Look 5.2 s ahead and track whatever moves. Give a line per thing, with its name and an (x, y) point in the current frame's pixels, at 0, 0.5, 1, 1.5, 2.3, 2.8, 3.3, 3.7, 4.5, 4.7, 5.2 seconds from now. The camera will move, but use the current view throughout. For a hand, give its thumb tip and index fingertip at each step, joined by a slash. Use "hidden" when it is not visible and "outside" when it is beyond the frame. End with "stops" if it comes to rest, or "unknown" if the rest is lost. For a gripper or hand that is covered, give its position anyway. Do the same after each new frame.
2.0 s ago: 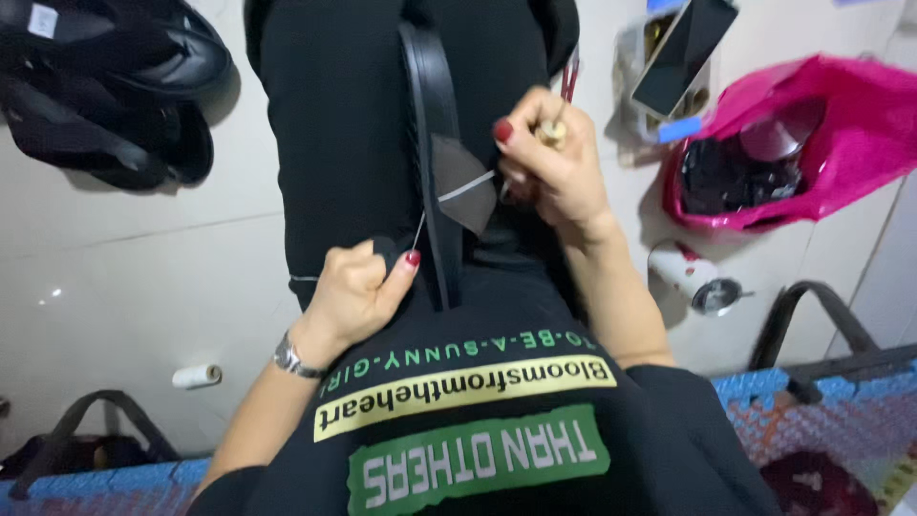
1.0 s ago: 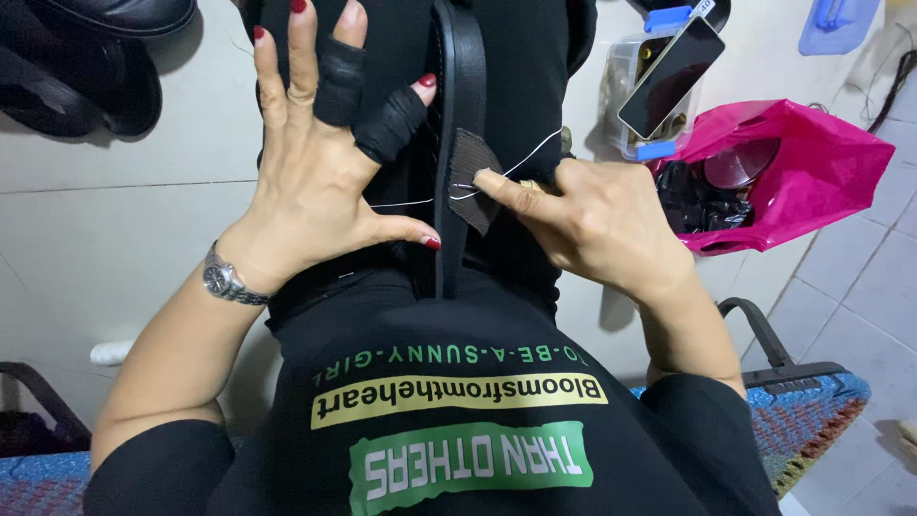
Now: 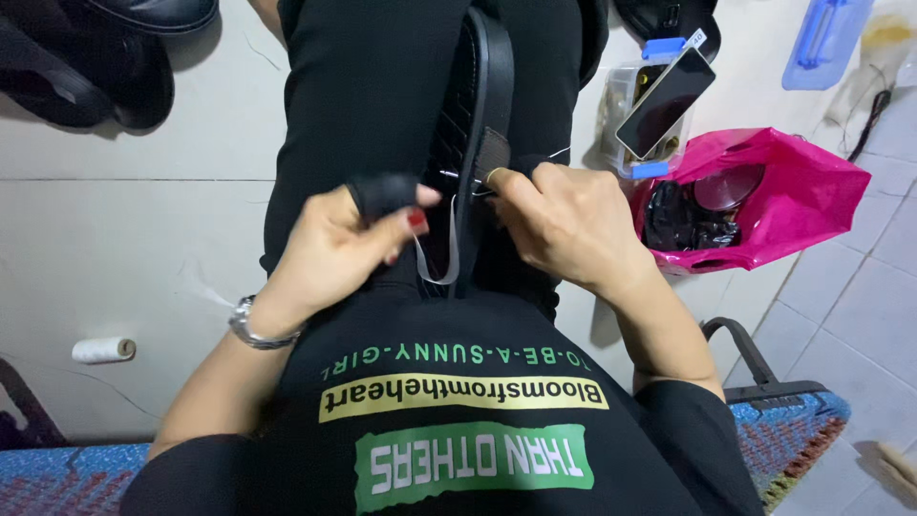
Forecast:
black sandal sole with brown patch: (474, 155) (472, 158) (476, 153) (479, 159) (478, 160) (494, 162) (484, 159) (484, 159) (484, 159) (483, 160) (486, 152)
wooden-handled stitching awl: (494, 179) (502, 181) (502, 176) (511, 188) (569, 218) (580, 228) (886, 212) (585, 227) (552, 203) (544, 197) (549, 190)
white stitching thread: (454, 204) (453, 198) (452, 198) (455, 195) (485, 194) (501, 195) (484, 197) (485, 198) (474, 188) stops
left hand: (422, 219)/(430, 188) (419, 205)/(392, 200) (351, 253)/(361, 244) (469, 242)/(435, 208) (480, 263)/(451, 164) (485, 254)/(470, 160) (157, 136)/(137, 105) (419, 261)/(426, 221) (201, 159)/(142, 147) (404, 214)/(363, 52) (472, 239)/(472, 70)
right hand: (504, 196)/(495, 179) (507, 200)/(509, 180) (504, 194)/(508, 172) (523, 213)/(488, 187) (518, 234)/(530, 201) (579, 244)/(582, 226) (873, 183)/(873, 197) (543, 228)/(550, 219) (641, 164)/(628, 115) (535, 211)/(506, 178) (541, 206)/(502, 169)

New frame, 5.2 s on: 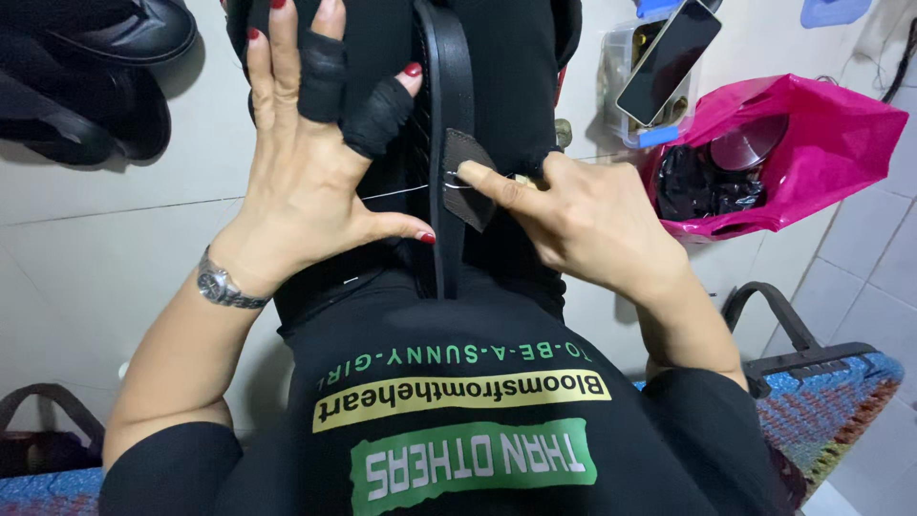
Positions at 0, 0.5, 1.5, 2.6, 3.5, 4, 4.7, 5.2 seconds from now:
wooden-handled stitching awl: (521, 182) (459, 165) hidden (459, 173) (599, 226) (598, 203) (641, 196) (563, 155)
white stitching thread: (451, 185) (451, 185) (464, 194) (418, 190) (448, 187) (475, 184) (454, 186) (459, 179)
left hand: (448, 242)/(421, 70) (451, 245)/(421, 72) (453, 235)/(418, 176) (426, 235)/(378, 133) (427, 231)/(363, 153) (463, 237)/(419, 158) (280, 184)/(257, 136) (397, 223)/(361, 167)
right hand: (516, 199)/(469, 167) (472, 183)/(470, 164) (600, 220)/(573, 175) (478, 182)/(466, 168) (544, 257)/(560, 181) (574, 208)/(547, 195) (609, 173)/(608, 130) (518, 175)/(510, 178)

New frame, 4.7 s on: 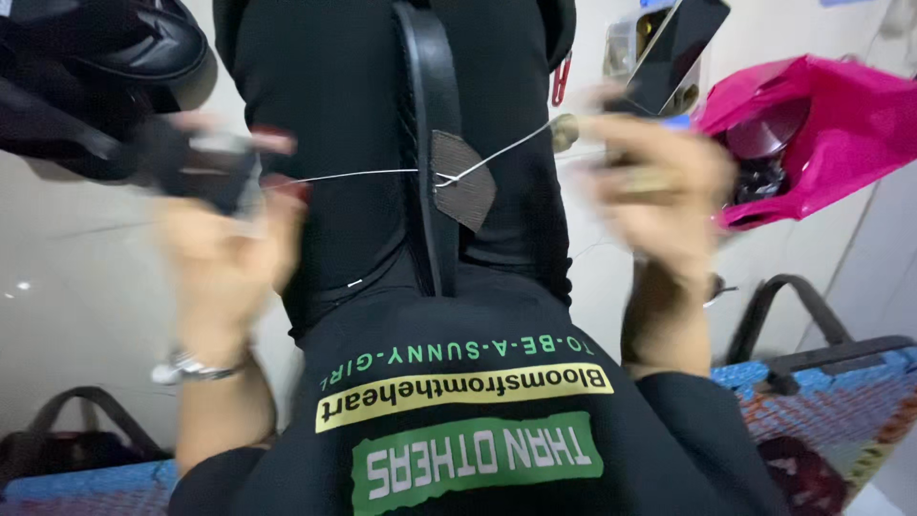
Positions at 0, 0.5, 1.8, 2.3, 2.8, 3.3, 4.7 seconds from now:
wooden-handled stitching awl: (636, 181) (546, 139) (495, 158) (457, 148) (464, 155) (505, 175) (472, 172)
white stitching thread: (446, 179) (450, 171) (432, 164) (414, 176) (427, 173) (444, 171) (424, 186)
left hand: (278, 185)/(254, 139) (395, 220)/(357, 166) (440, 225)/(417, 56) (372, 229)/(374, 214) (446, 211)/(409, 185) (154, 159)/(55, 105) (424, 222)/(410, 193)
right hand: (602, 159)/(598, 115) (500, 161)/(497, 166) (501, 184)/(452, 142) (479, 165)/(478, 158) (491, 180)/(463, 159) (519, 187)/(479, 145) (479, 181)/(471, 162)

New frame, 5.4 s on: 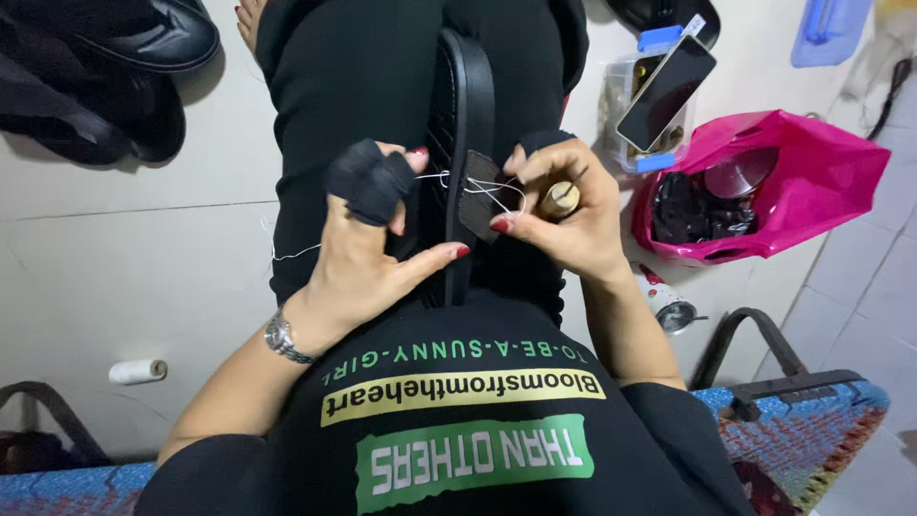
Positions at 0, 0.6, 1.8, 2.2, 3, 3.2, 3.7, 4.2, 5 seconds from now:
wooden-handled stitching awl: (560, 198) (547, 212) (583, 130) (566, 182) (532, 178) (523, 173) (494, 160) (594, 230) (606, 197)
white stitching thread: (473, 183) (497, 181) (491, 169) (466, 178) (466, 178) (466, 178) (453, 177) (492, 180) (490, 189)
left hand: (459, 243)/(421, 158) (453, 212)/(439, 178) (426, 246)/(370, 281) (218, 141)/(161, 122) (475, 233)/(465, 80) (473, 228)/(460, 71) (437, 188)/(440, 163) (466, 215)/(427, 144) (474, 235)/(431, 146)
right hand: (503, 218)/(517, 183) (555, 189)/(527, 166) (534, 112)/(546, 134) (569, 194)/(542, 150) (531, 202)/(490, 156) (496, 184)/(478, 146) (499, 177)/(507, 167) (601, 254)/(564, 195) (573, 229)/(577, 228)

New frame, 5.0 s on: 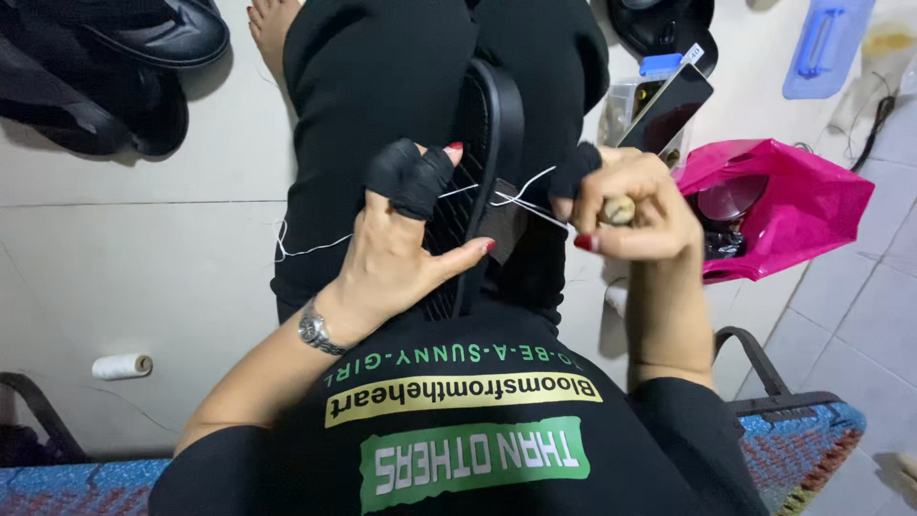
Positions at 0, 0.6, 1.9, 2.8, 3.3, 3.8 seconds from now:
wooden-handled stitching awl: (618, 211) (895, 200) (566, 179) (515, 183) (503, 170) (624, 217)
white stitching thread: (502, 198) (488, 199) (488, 190) (466, 193) (460, 178) (488, 178)
left hand: (483, 243)/(448, 155) (207, 133)/(194, 118) (239, 153)/(179, 130) (445, 202)/(423, 167) (464, 211)/(452, 183) (439, 231)/(360, 142)
right hand: (585, 241)/(588, 240) (890, 156)/(885, 166) (574, 192)/(547, 147) (514, 187)/(520, 170) (516, 188)/(506, 165) (565, 259)/(596, 173)

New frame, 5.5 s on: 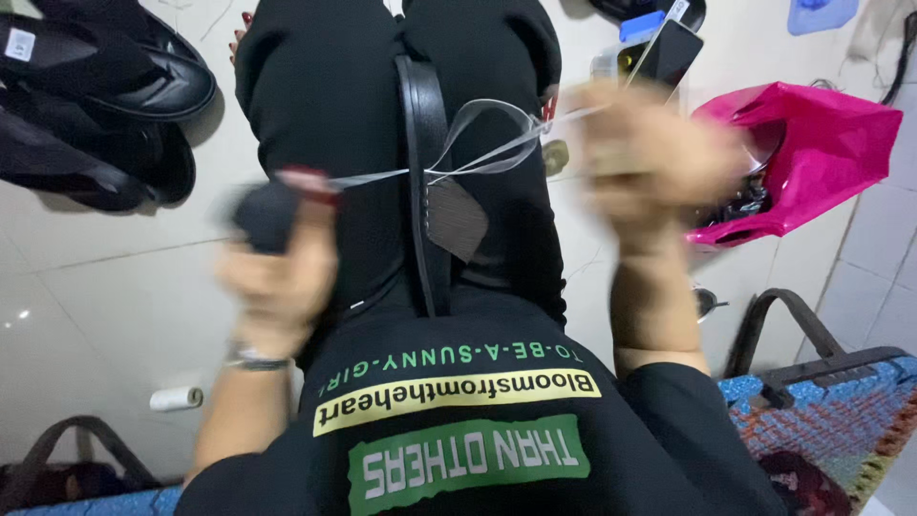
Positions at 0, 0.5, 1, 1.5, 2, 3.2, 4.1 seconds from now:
black sandal sole with brown patch: (427, 186) (427, 186) (427, 186) (426, 163) (427, 126) (423, 146) (424, 150)
wooden-handled stitching awl: (613, 158) (529, 190) (560, 127) (442, 95) (518, 97) (439, 145) (585, 219)
white stitching thread: (434, 173) (438, 180) (438, 165) (313, 299) (427, 104) (398, 162) (421, 163)
left hand: (305, 196)/(285, 182) (394, 244)/(371, 187) (401, 251)/(349, 286) (449, 290)/(400, 210) (389, 263)/(368, 246) (410, 193)/(356, 97) (404, 198)/(322, 122)
right hand: (612, 126)/(610, 108) (482, 211)/(480, 166) (497, 135)/(508, 145) (390, 95)/(431, 9) (457, 100)/outside (463, 159)/(433, 135) (537, 240)/(548, 166)

